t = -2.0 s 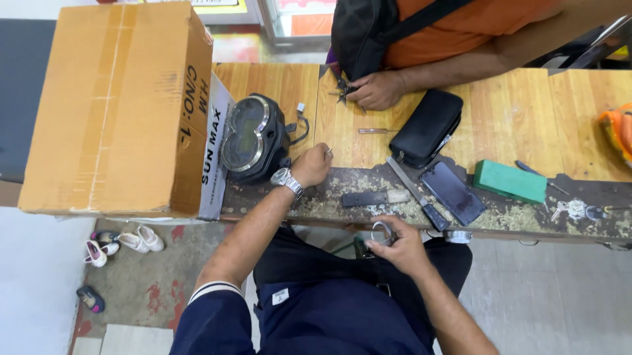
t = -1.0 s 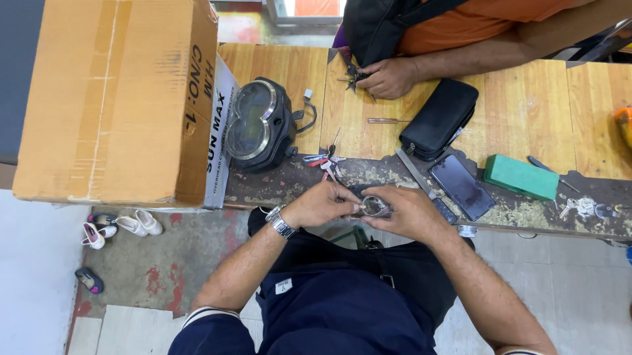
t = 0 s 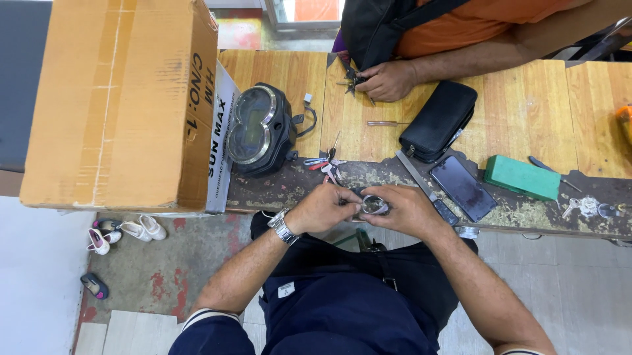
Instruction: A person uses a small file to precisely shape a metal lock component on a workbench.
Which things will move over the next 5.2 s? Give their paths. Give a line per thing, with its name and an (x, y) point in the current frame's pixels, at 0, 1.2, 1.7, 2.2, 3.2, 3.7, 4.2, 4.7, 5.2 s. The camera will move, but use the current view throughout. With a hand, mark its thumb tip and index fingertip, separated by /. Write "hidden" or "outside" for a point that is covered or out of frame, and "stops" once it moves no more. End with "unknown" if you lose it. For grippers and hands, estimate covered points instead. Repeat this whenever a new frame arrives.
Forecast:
round metal lock cylinder: (374, 205) (369, 199) (372, 200) (371, 202) (371, 206) (389, 202) stops
single silver key: hidden hidden hidden hidden hidden (346, 165) (353, 124) stops
bunch of keys with red and blue tags: (327, 165) (327, 165) (327, 165) (327, 165) (327, 165) (327, 165) (327, 165) (327, 165) (334, 145)
left hand: (358, 207)/(364, 206) (355, 201)/(359, 200) (355, 206)/(362, 204) (358, 205)/(363, 203) (356, 208)/(362, 205) (344, 171)/(348, 167) (358, 117)/(358, 112) (341, 135)/(337, 121) (333, 150)/(333, 137)
right hand: (364, 217)/(363, 193) (360, 209)/(361, 187) (364, 211)/(360, 187) (364, 210)/(362, 189) (361, 212)/(363, 193) (375, 212)/(382, 191) (373, 207)/(381, 193) stops

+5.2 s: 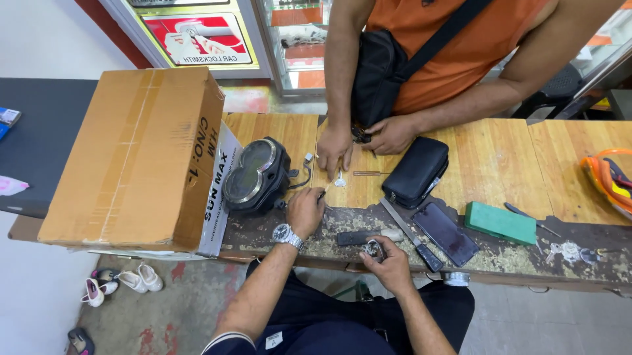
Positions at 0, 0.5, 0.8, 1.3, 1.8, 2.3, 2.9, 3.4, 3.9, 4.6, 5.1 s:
round metal lock cylinder: (373, 249) (374, 250) (376, 251) (374, 251) (373, 250) (355, 231) hidden hidden hidden hidden hidden
bunch of keys with red and blue tags: (320, 196) (329, 192) (330, 192) (316, 182) (316, 182) hidden hidden hidden hidden hidden hidden
flat metal file with black handle: (411, 235) (411, 235) (411, 235) (411, 235) (411, 235) (411, 235) (411, 235) (410, 231) (397, 233) (445, 226) (397, 237)
black file sheath with pale tip: (365, 237) (365, 237) (365, 237) (365, 237) (365, 237) (365, 237) (365, 237) (369, 235) (344, 229) (337, 225) (332, 228)
left hand: (323, 201)/(324, 190) (327, 185)/(324, 175) (326, 187)/(323, 178) (222, 332)/(232, 335) (247, 353)/(240, 347) (315, 219)/(306, 226) (322, 232)/(313, 234) (353, 253)/(347, 225) (335, 240)/(331, 223) (344, 236)/(339, 214) (342, 237)/(338, 219)
right hand: (362, 255)/(367, 242) (362, 256)/(368, 242) (363, 256)/(369, 243) (363, 256)/(369, 243) (362, 257)/(368, 242) (341, 242)/(350, 223) (366, 223)/(376, 208) (418, 260)/(429, 248) (404, 258)/(412, 248) (403, 226)/(416, 213) (382, 243)/(389, 230)

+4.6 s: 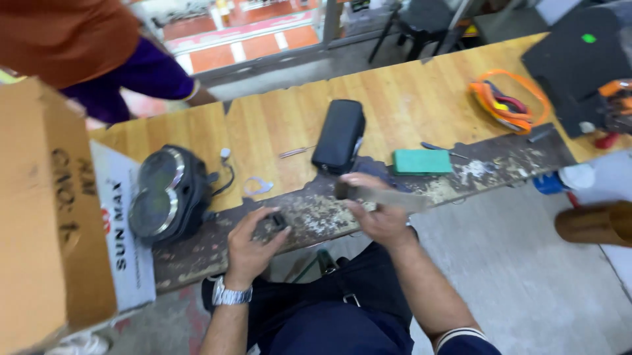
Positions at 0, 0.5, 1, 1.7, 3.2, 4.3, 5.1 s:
flat metal file with black handle: (380, 196) (343, 210) (420, 217) (322, 222) (319, 227) (327, 206) (298, 238)
black file sheath with pale tip: (275, 222) (270, 225) (281, 228) (285, 224) (285, 227) (280, 222) (261, 259)
left hand: (288, 228)/(275, 208) (287, 228)/(276, 211) (295, 234)/(282, 215) (297, 232)/(284, 213) (297, 235)/(283, 216) (280, 222)/(266, 207) (265, 239)/(280, 250)
right hand: (342, 200)/(350, 182) (328, 217)/(331, 202) (376, 189)/(372, 182) (331, 209)/(327, 195) (322, 218)/(333, 219) (332, 218)/(328, 207) (347, 211)/(342, 201)

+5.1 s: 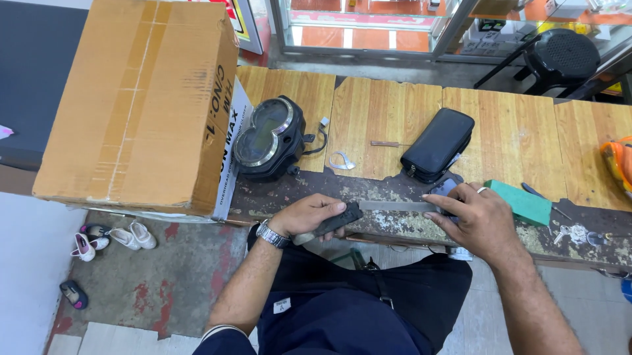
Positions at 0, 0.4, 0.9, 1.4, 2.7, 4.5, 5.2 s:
flat metal file with black handle: (410, 207) (406, 218) (384, 233) (377, 249) (532, 120) (589, 193) (589, 193)
black file sheath with pale tip: (331, 223) (335, 230) (347, 236) (350, 248) (530, 90) (583, 162) (583, 162)
left hand: (346, 205)/(352, 222) (351, 217)/(343, 238) (361, 226)/(361, 238) (385, 234)/(372, 238) (340, 208)/(336, 199) (316, 204)/(307, 211) (335, 201)/(328, 207)
right hand: (431, 212)/(431, 201) (433, 227)/(428, 205) (391, 248)/(390, 211) (375, 257)/(377, 239) (533, 123)/(544, 127) (604, 247)/outside (461, 236)/(483, 217)

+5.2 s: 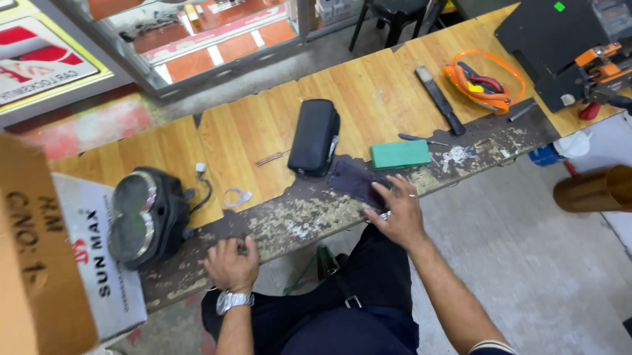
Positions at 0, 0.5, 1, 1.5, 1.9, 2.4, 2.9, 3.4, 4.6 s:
black zippered case: (314, 137) (314, 137) (312, 137) (311, 123) (399, 85) (370, 98) (316, 124) stops
motorcycle speedometer cluster: (148, 218) (148, 218) (148, 218) (148, 218) (148, 218) (148, 218) (148, 218) (145, 219) (189, 222)
right hand: (367, 210)/(375, 185) (341, 179)/(354, 155) (294, 148)/(327, 135) (301, 129)/(322, 121) (398, 88)/(405, 84) (374, 105)/(380, 93) (263, 159)/(279, 142) (125, 230)/(169, 220) (187, 223)/(185, 206)

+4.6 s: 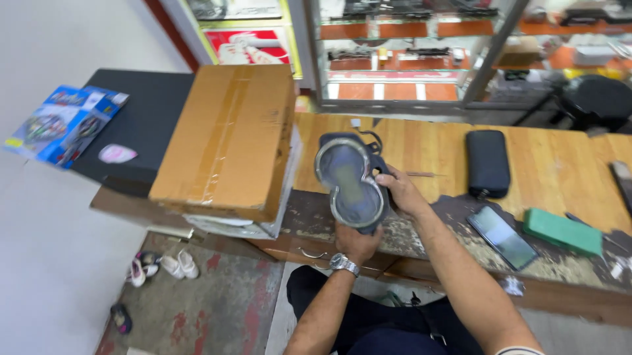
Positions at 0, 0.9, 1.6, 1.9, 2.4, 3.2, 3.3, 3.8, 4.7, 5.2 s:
black smartphone: (502, 238) (502, 238) (502, 238) (502, 238) (502, 238) (502, 238) (502, 238) (502, 238) (488, 238) (488, 237)
motorcycle speedometer cluster: (353, 182) (318, 163) stops
right hand: (365, 177)/(362, 168) (371, 206)/(367, 200) (397, 238)/(390, 234) (394, 241)/(389, 236) (394, 240)/(389, 236) (394, 237)/(390, 235) (411, 230)/(406, 228) (590, 174)/(577, 169) (500, 266)/(495, 253) (510, 257)/(503, 235)

